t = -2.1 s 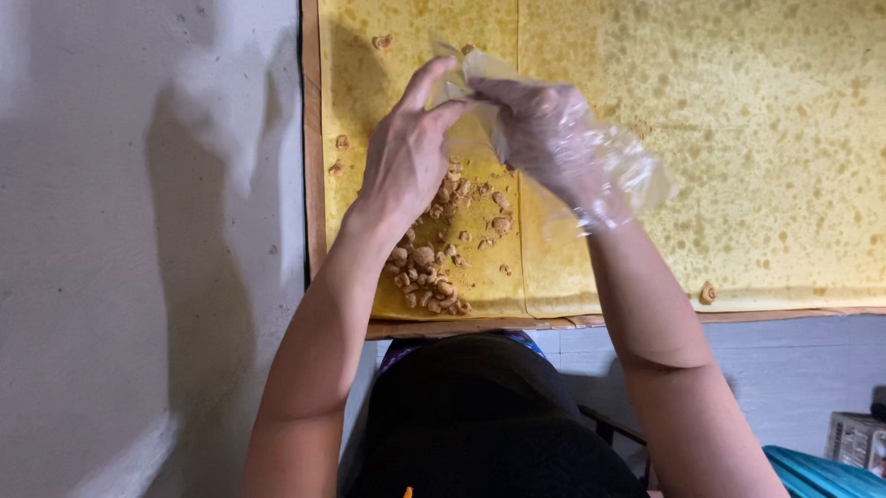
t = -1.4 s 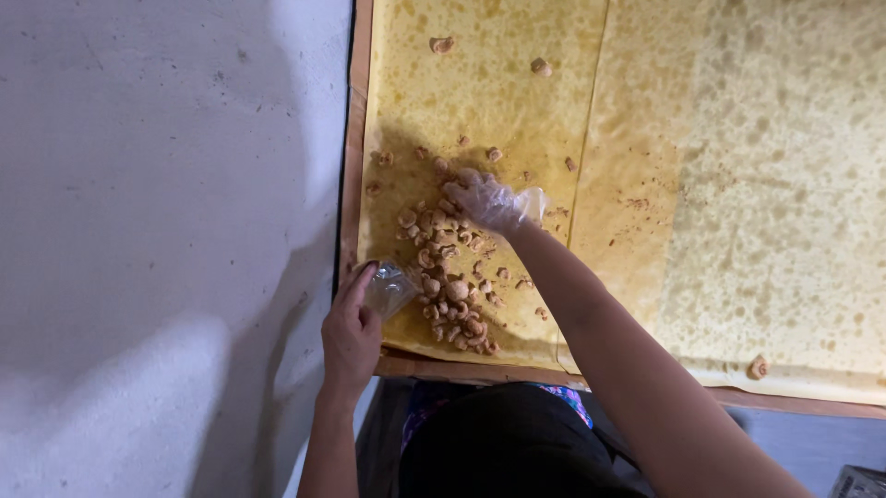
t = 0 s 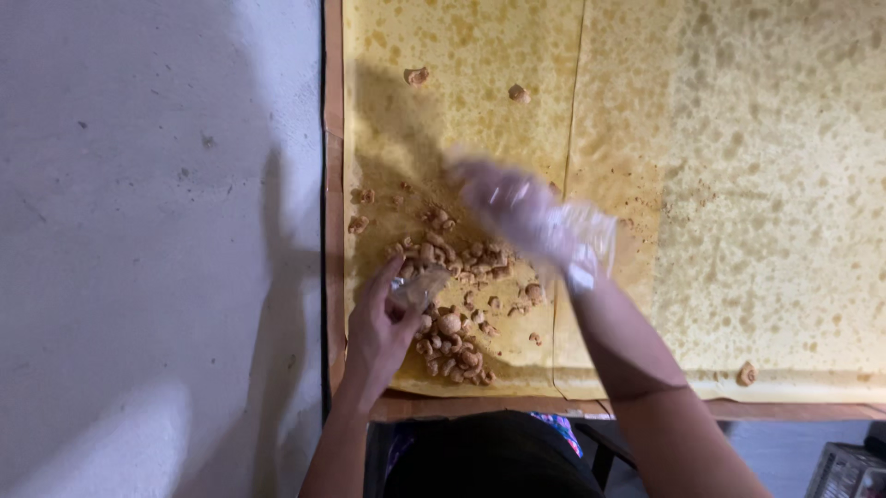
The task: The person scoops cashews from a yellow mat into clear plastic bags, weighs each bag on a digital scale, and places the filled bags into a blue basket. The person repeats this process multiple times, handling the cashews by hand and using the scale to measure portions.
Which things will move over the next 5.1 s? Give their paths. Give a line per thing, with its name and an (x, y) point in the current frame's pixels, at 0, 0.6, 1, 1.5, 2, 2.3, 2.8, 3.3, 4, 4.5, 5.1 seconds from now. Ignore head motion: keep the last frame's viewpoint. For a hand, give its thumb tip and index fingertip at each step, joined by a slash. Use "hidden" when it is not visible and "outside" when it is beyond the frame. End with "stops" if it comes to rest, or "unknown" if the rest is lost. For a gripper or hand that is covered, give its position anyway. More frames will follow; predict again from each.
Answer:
clear plastic pouch: (418, 288) (380, 323) (376, 344) (375, 345) (426, 279) (401, 271) (383, 267) (426, 294) (466, 322) (424, 312) (423, 317)
handful of cashews: (450, 332) (450, 332) (450, 332) (450, 332) (450, 332) (450, 332) (426, 322) (502, 285) (453, 303) (417, 299) (417, 303)
left hand: (416, 306)/(395, 256) (383, 363)/(360, 315) (378, 379)/(353, 330) (382, 370)/(356, 318) (441, 296)/(424, 247) (397, 295)/(377, 243) (381, 292)/(360, 243) (420, 314)/(411, 262) (452, 339)/(449, 295) (417, 341)/(408, 290) (416, 346)/(412, 289)
right hand: (496, 168)/(483, 158) (413, 79)/(412, 78) (366, 250)/(340, 241) (403, 246)/(394, 233) (434, 298)/(434, 276) (430, 314)/(425, 283) (391, 321)/(390, 290) (507, 293)/(500, 290) (562, 313)/(552, 307) (433, 393)/(398, 354) (484, 310)/(478, 291)

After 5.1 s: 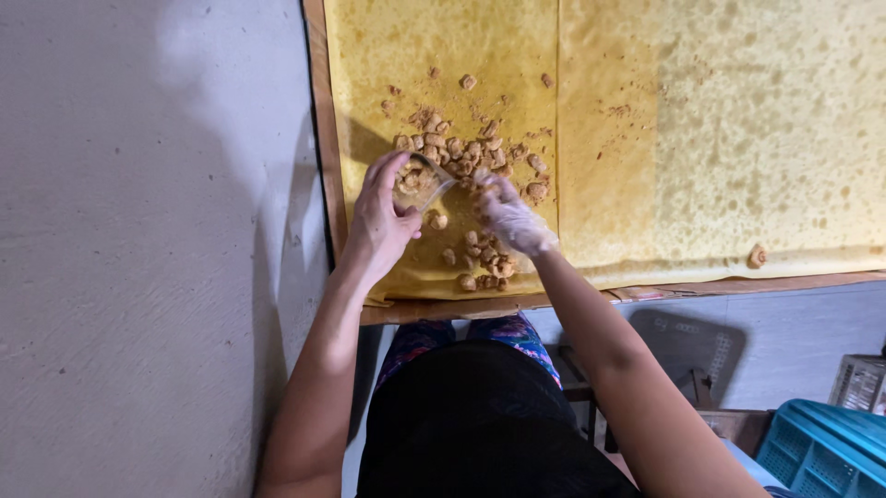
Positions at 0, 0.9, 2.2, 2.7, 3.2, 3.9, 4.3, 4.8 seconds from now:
clear plastic pouch: (419, 184) (482, 201) (507, 195) (504, 212) (444, 200) (430, 201) (465, 204) (505, 208)
handful of cashews: (413, 181) hidden (502, 190) (492, 208) (435, 200) (422, 201) (456, 205) hidden
left hand: (416, 216)/(406, 155) (455, 227)/(465, 174) (502, 233)/(489, 167) (485, 230)/(497, 180) (427, 218)/(438, 159) (411, 228)/(419, 174) (456, 235)/(459, 173) (502, 226)/(508, 173)
right hand: (482, 198)/(475, 180) (528, 238)/(527, 220) (559, 196)/(566, 160) (664, 182)/(626, 156) (533, 221)/(535, 214) (453, 254)/(440, 233) (527, 209)/(548, 179) (590, 213)/(565, 199)

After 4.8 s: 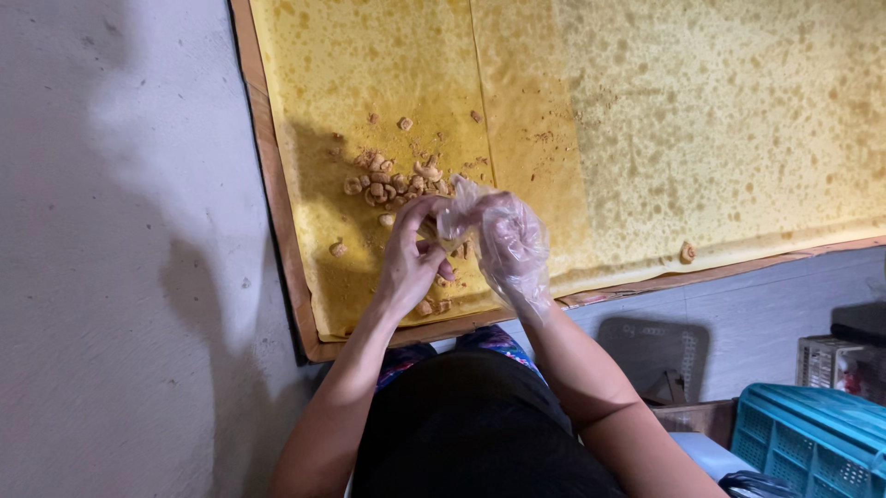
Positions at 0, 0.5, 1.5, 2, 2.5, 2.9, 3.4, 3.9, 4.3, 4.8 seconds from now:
clear plastic pouch: (440, 232) (430, 240) (389, 250) (398, 253) (410, 238) (411, 233) (413, 234) (372, 252) (354, 242) (389, 221)
handful of cashews: hidden hidden (385, 249) (394, 253) (406, 238) (409, 236) (412, 234) (366, 251) (353, 245) (392, 227)
left hand: (440, 249)/(438, 201) (427, 244)/(432, 199) (371, 265)/(380, 227) (383, 269)/(391, 231) (397, 261)/(401, 216) (413, 242)/(412, 198) (399, 249)/(403, 205) (358, 279)/(356, 231) (348, 268)/(344, 226) (383, 249)/(384, 203)
right hand: (498, 226)/(480, 217) (479, 225)/(457, 243) (456, 250)/(463, 244) (481, 220)/(470, 202) (466, 180)/(463, 180) (437, 237)/(416, 208) (491, 205)/(489, 195) (456, 171)/(448, 169) (441, 154)/(442, 146) (444, 152)/(446, 151)

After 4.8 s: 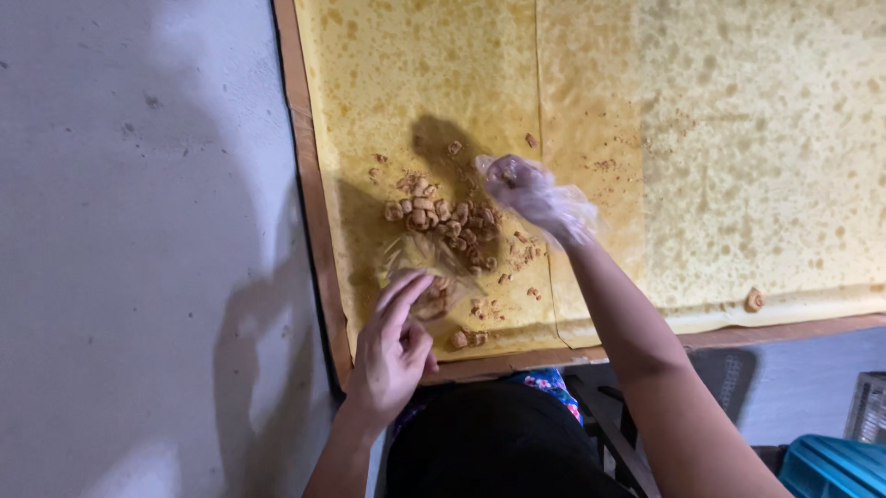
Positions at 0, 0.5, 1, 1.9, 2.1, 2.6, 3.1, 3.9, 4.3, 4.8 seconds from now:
clear plastic pouch: (431, 288) (508, 286) (540, 304) outside outside outside outside outside outside outside
handful of cashews: (433, 295) (505, 286) (536, 303) outside outside outside outside outside outside outside
left hand: (422, 317)/(426, 268) (483, 307)/(497, 261) (518, 319)/(540, 275) outside outside outside outside outside outside outside
right hand: (492, 192)/(493, 190) (651, 243)/(641, 232) (671, 319)/(670, 309) outside outside outside outside outside outside outside

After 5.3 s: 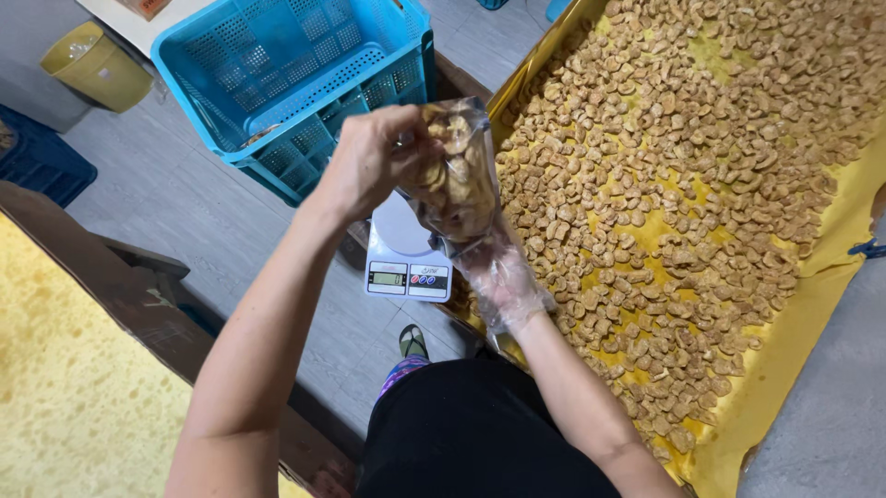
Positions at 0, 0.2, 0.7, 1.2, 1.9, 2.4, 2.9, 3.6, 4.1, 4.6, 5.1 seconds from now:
clear plastic pouch: (451, 173) (454, 178) (454, 203) (447, 218) (446, 217) (456, 198) (445, 297) (441, 319) (442, 324) (449, 322) (403, 292)
handful of cashews: (451, 173) (455, 177) (455, 206) (452, 216) (451, 216) (457, 197) (442, 301) (435, 326) (438, 331) (447, 328) (401, 296)
left hand: (440, 145)/(424, 138) (450, 163)/(432, 156) (443, 183)/(436, 175) (431, 195)/(438, 191) (440, 192)/(433, 191) (448, 174)/(445, 163) (437, 241)/(413, 239) (407, 257)/(409, 225) (456, 250)/(451, 237) (389, 272)/(382, 264) (369, 237)/(381, 230)
right hand: (500, 214)/(471, 200) (491, 225)/(466, 194) (484, 234)/(448, 221) (486, 236)/(458, 219) (489, 245)/(464, 226) (492, 240)/(460, 227) (498, 238)/(471, 224) (448, 248)/(433, 232) (459, 250)/(449, 245) (469, 245)/(460, 244) (496, 181)/(459, 210)

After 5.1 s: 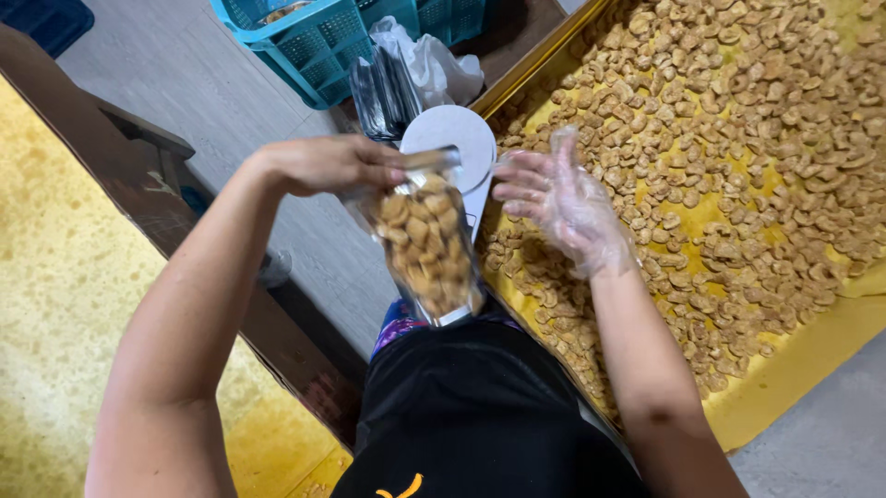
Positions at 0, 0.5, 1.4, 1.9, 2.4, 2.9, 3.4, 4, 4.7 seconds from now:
clear plastic pouch: (424, 238) outside (345, 36) (308, 9) (308, 9) (308, 9) (308, 9) hidden hidden
clear plastic pouch: hidden hidden hidden (364, 106) (380, 138) (291, 174) (342, 322) (354, 469) outside
handful of cashews: (424, 246) outside (342, 22) (310, 15) (310, 15) (310, 15) hidden hidden hidden
left hand: (399, 175)/(413, 166) outside (340, 20)/(353, 4) (347, 82)/(345, 95) (379, 134)/(380, 140) (286, 177)/(294, 162) (310, 288)/(326, 299) (315, 458)/(332, 453) outside
right hand: (565, 140)/(508, 163) (463, 81)/(446, 98) (425, 60)/(422, 84) (431, 47)/(420, 76) (434, 75)/(419, 95) (339, 131)/(315, 103) (269, 280)/(218, 280) (272, 482)/(225, 496) outside

